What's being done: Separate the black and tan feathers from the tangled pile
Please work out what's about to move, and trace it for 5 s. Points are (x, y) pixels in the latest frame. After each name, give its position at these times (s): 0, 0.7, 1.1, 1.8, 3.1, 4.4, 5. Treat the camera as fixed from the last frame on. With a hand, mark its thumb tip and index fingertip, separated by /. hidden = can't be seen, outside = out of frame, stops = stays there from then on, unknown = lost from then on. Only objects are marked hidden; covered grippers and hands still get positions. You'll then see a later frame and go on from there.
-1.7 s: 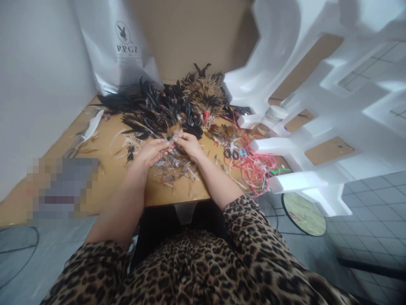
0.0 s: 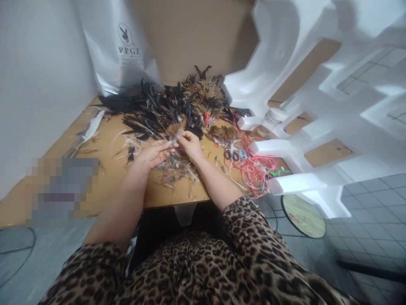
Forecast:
small bunch of tan feathers: (174, 132) (174, 133) (165, 127) (174, 132) (156, 123) (163, 123) (153, 118)
left hand: (172, 144)/(173, 143) (172, 145)/(173, 144) (167, 140)/(165, 138) (174, 144)/(172, 142) (161, 136)/(158, 137) (165, 137)/(162, 138) (161, 133)/(159, 133)
right hand: (177, 136)/(179, 139) (177, 135)/(180, 138) (179, 133)/(183, 138) (173, 137)/(176, 142) (181, 154)/(182, 155) (178, 148)/(179, 146) (173, 139)/(175, 140)

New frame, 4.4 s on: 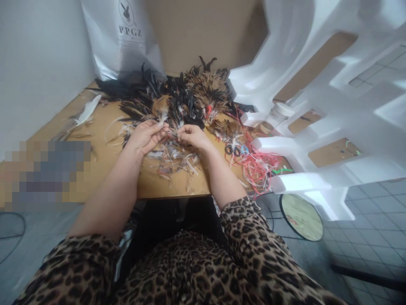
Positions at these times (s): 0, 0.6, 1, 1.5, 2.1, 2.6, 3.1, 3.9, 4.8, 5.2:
small bunch of tan feathers: (162, 108) (152, 102) (162, 109) (177, 118) (153, 106) (163, 113) (170, 118) (173, 119) (148, 106) (153, 109)
left hand: (164, 125)/(161, 125) (159, 120)/(157, 120) (165, 124)/(161, 126) (173, 132)/(171, 132) (157, 120)/(155, 123) (165, 127)/(163, 127) (169, 132)/(169, 130) (172, 132)/(171, 132) (155, 119)/(154, 122) (159, 122)/(157, 124)
right hand: (177, 137)/(178, 136) (172, 126)/(174, 128) (176, 124)/(179, 126) (175, 127)/(177, 129) (180, 141)/(176, 137) (182, 128)/(178, 127) (181, 125)/(179, 122) (172, 126)/(175, 130) (159, 151)/(160, 151) (176, 128)/(178, 130)

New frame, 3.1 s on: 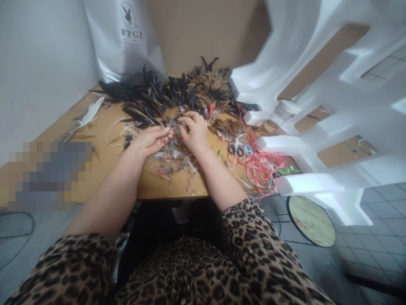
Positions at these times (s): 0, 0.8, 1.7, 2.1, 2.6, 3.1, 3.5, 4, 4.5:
small bunch of tan feathers: (171, 117) (174, 118) (149, 106) (154, 108) (170, 117) (174, 121) (159, 112) (151, 109) (148, 108)
loose feather scraps: (175, 158) (175, 158) (175, 158) (175, 158) (175, 158) (175, 158) (175, 158) (175, 158) (167, 158)
left hand: (170, 131)/(169, 130) (173, 131)/(172, 132) (156, 119)/(155, 122) (159, 122)/(157, 123) (170, 131)/(170, 132) (172, 133)/(170, 134) (161, 123)/(158, 126) (156, 121)/(153, 124) (153, 120)/(151, 123)
right hand: (182, 124)/(179, 122) (173, 126)/(176, 129) (160, 151)/(161, 152) (177, 128)/(179, 130) (174, 126)/(178, 128) (174, 128)/(178, 130) (182, 157)/(181, 152) (185, 132)/(183, 127) (177, 175)/(170, 171)

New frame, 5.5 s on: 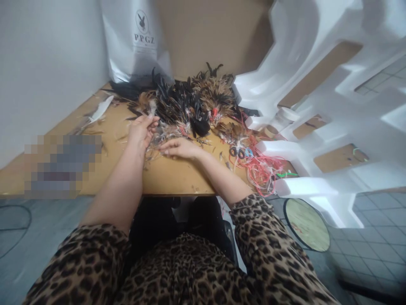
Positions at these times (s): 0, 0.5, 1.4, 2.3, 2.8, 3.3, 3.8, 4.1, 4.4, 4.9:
small bunch of tan feathers: (147, 103) (153, 104) (165, 105) (177, 114) (170, 109) (178, 113) (180, 115) (181, 114) (184, 112) (182, 109)
thin white tying strip: hidden hidden hidden hidden hidden hidden hidden (132, 123) (132, 123) (147, 111)
loose feather scraps: (166, 138) (176, 140) stops
left hand: (154, 115)/(152, 118) (159, 116)/(157, 120) (167, 120)/(164, 122) (175, 129)/(173, 130) (170, 124)/(167, 126) (177, 127)/(174, 128) (178, 130)/(177, 131) (178, 128)/(177, 131) (183, 129)/(181, 134) (179, 122)/(176, 124)
right hand: (164, 153)/(159, 151) (171, 120)/(171, 123) (181, 127)/(180, 127) (184, 124)/(183, 126) (187, 119)/(185, 124) (179, 124)/(180, 127) stops

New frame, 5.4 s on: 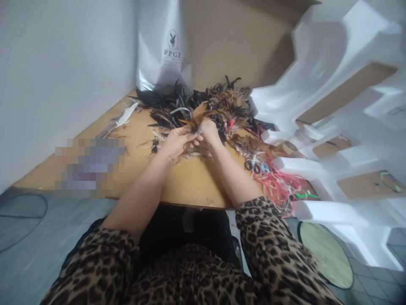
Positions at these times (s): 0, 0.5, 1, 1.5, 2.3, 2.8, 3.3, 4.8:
small bunch of tan feathers: (199, 118) (191, 119) (195, 124) (198, 130) (196, 140) (202, 143) (201, 128) (211, 150)
thin white tying strip: (183, 113) (203, 134) (202, 136) (200, 141) (198, 147) (203, 150) (199, 140) (207, 144)
left hand: (199, 134)/(197, 136) (191, 133)/(189, 134) (194, 138)/(193, 137) (196, 141)/(194, 143) (200, 154)/(196, 155) (206, 162)/(202, 163) (198, 137)/(197, 140) (207, 153)/(207, 154)
right hand: (193, 123)/(194, 125) (210, 136)/(208, 136) (210, 136)/(208, 136) (207, 138)/(204, 138) (202, 144)/(198, 147) (204, 150)/(201, 151) (201, 143)/(198, 143) (207, 141)/(207, 143)

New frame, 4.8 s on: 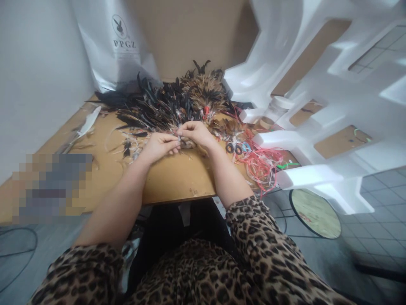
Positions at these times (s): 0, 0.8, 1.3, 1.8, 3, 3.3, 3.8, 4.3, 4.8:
small bunch of tan feathers: (184, 141) (173, 116) (175, 118) (174, 123) (172, 123) (173, 124) (172, 128) stops
thin white tying strip: (178, 136) (171, 130) (173, 131) (173, 133) (171, 132) (172, 132) stops
left hand: (180, 144)/(182, 146) (172, 132)/(174, 131) (172, 133)/(171, 131) (171, 132)/(170, 131) (172, 133)/(170, 131) (171, 135)/(170, 133) (173, 139)/(173, 135) (171, 136)/(171, 134) (172, 135)/(172, 133)
right hand: (178, 132)/(178, 134) (169, 129)/(174, 129) (175, 130)/(177, 131) (174, 132)/(179, 132) (171, 133)/(171, 132) (174, 133)/(172, 134) (173, 134)/(169, 130) (176, 131)/(171, 130) (176, 134)/(172, 133)

